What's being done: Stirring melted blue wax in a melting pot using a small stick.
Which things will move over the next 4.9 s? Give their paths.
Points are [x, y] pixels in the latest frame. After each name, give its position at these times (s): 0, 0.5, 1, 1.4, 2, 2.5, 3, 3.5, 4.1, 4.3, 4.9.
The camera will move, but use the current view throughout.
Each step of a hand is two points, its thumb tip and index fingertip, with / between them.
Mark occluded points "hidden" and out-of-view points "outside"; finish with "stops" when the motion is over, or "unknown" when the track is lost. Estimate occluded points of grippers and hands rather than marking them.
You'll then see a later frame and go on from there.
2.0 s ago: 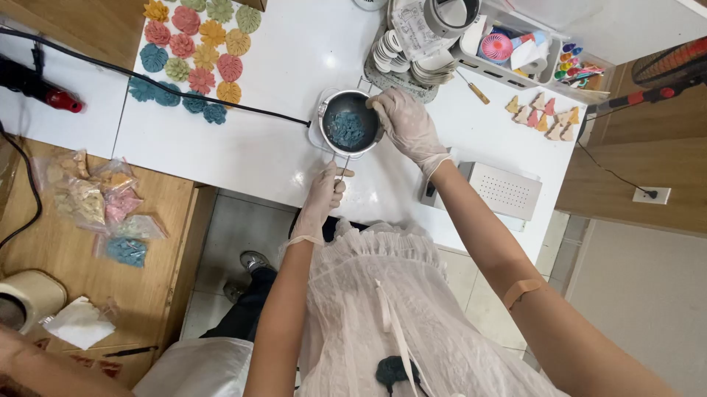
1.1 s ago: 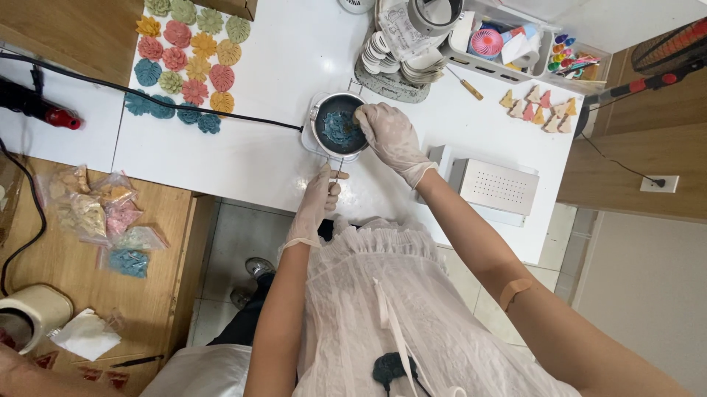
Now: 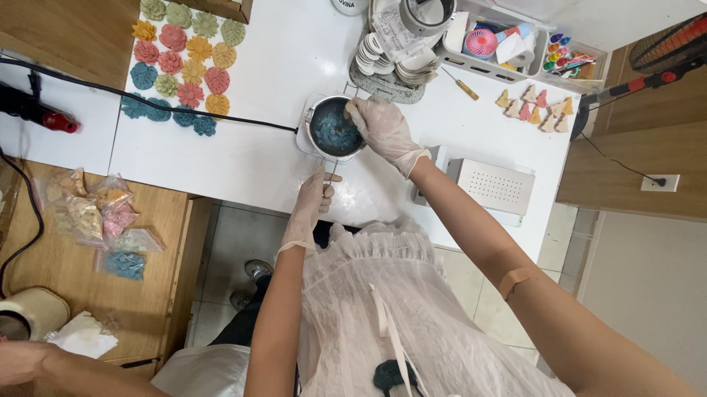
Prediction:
small wooden stirring spoon: [348, 111] [342, 117] [342, 118] [340, 118] [345, 124] [343, 127] [345, 125] [344, 123] [358, 115] stops
left hand: [320, 168]/[338, 181] [320, 168]/[338, 183] [320, 167]/[338, 182] [320, 168]/[339, 182] [323, 168]/[340, 181] [323, 167]/[339, 184] [324, 167]/[336, 188] [323, 167]/[337, 189] [322, 166]/[335, 187] [324, 162]/[336, 182] [325, 161]/[322, 163]
right hand: [346, 110]/[348, 115] [343, 111]/[347, 117] [343, 111]/[346, 116] [344, 121]/[345, 119] [351, 128]/[351, 125] [351, 128]/[349, 125] [351, 123]/[351, 123] [347, 121]/[351, 121] [357, 117]/[358, 116] stops

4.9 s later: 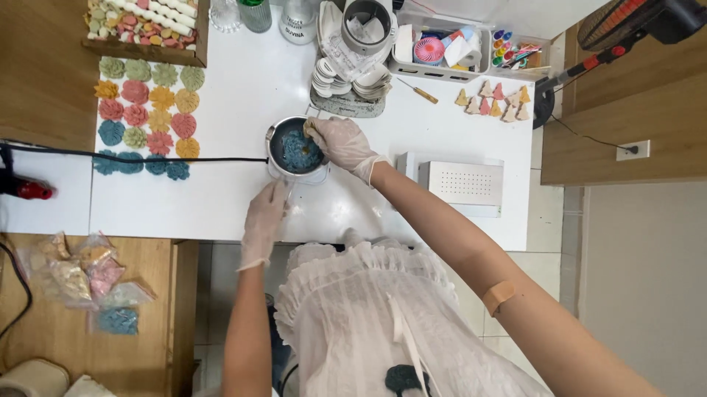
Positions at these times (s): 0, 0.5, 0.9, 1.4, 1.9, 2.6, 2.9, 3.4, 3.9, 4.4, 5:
small wooden stirring spoon: [308, 133] [319, 128] [305, 138] [294, 128] [309, 123] [304, 140] [310, 131] [301, 147] [305, 135] [305, 132] [304, 152]
left hand: [283, 180]/[283, 182] [293, 182]/[276, 158] [294, 186]/[279, 161] [298, 185]/[280, 163] stops
right hand: [309, 130]/[310, 131] [319, 122]/[324, 123] [308, 140]/[304, 132] [292, 133]/[297, 128] [310, 120]/[313, 118] [306, 146]/[307, 140] [308, 134]/[312, 132] [306, 153]/[304, 151] [306, 142]/[307, 139] [304, 133]/[309, 132] [306, 161]/[309, 155]

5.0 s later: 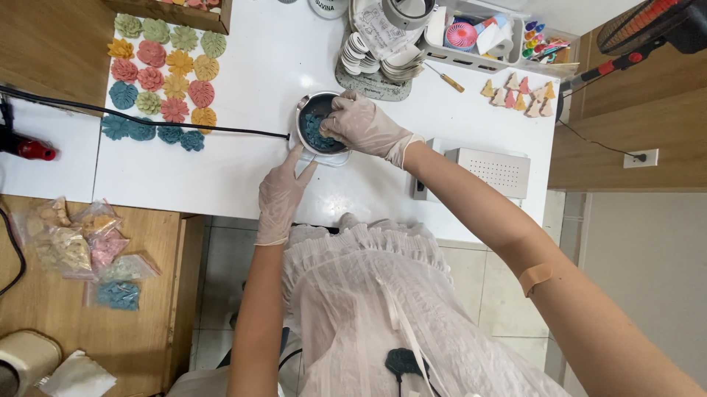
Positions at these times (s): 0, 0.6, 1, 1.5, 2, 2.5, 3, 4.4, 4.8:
small wooden stirring spoon: [326, 129] [335, 111] [328, 122] [321, 107] [332, 104] [333, 123] [336, 108] [345, 111] [345, 111]
right hand: [328, 138]/[330, 133] [340, 110]/[340, 109] [334, 132]/[330, 126] [319, 112]/[326, 111] [335, 104]/[342, 107] [337, 128]/[334, 124] [334, 108]/[339, 111] [378, 108]/[365, 121] [365, 126]/[363, 128]

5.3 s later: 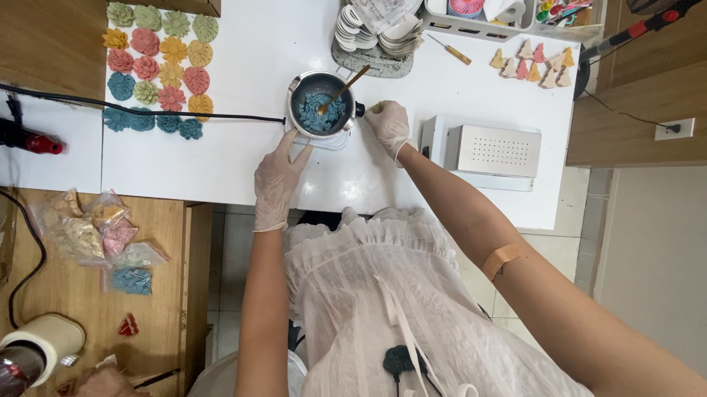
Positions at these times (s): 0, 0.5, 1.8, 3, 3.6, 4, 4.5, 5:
small wooden stirring spoon: [345, 88] [345, 88] [329, 99] [333, 85] [333, 96] [335, 90] [327, 101] [331, 85]
left hand: [311, 149]/[296, 130] [312, 150]/[294, 133] [298, 151]/[270, 118] [307, 149]/[291, 121] [307, 149]/[292, 123] stops
right hand: [367, 112]/[372, 113] [362, 73]/[367, 87] [327, 99]/[328, 99] [335, 86]/[335, 89] [332, 104]/[332, 102] [334, 85]/[334, 90] [328, 113]/[327, 105] [332, 83]/[331, 84]

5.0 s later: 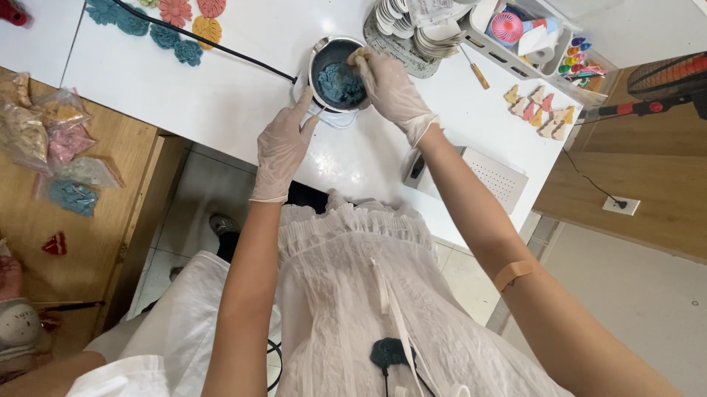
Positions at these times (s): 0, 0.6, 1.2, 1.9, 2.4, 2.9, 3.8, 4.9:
small wooden stirring spoon: [355, 60] [356, 59] [348, 81] [341, 78] [348, 79] [337, 90] [341, 80] [342, 70]
right hand: [363, 56]/[359, 57] [351, 66]/[355, 65] [350, 88]/[349, 84] [347, 81]/[344, 79] [346, 82]/[347, 87] [343, 102]/[339, 94] [347, 93]/[346, 89] [348, 77]/[345, 76]

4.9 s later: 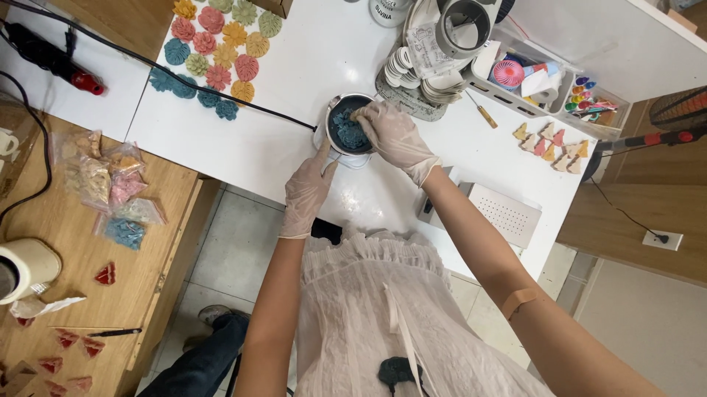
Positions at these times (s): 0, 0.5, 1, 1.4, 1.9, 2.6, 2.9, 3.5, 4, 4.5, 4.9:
small wooden stirring spoon: [357, 116] [357, 117] [356, 131] [353, 136] [356, 131] [357, 133] [356, 134] [357, 134] [356, 134] [365, 123] [372, 131]
right hand: [362, 121]/[360, 120] [359, 125]/[357, 118] [359, 138]/[357, 132] [358, 141]/[356, 137] [361, 132]/[358, 133] [362, 132]/[359, 134] [362, 132]/[358, 135] [362, 133]/[359, 135] [362, 133]/[358, 134] [368, 125]/[370, 123] [382, 120]/[373, 135]

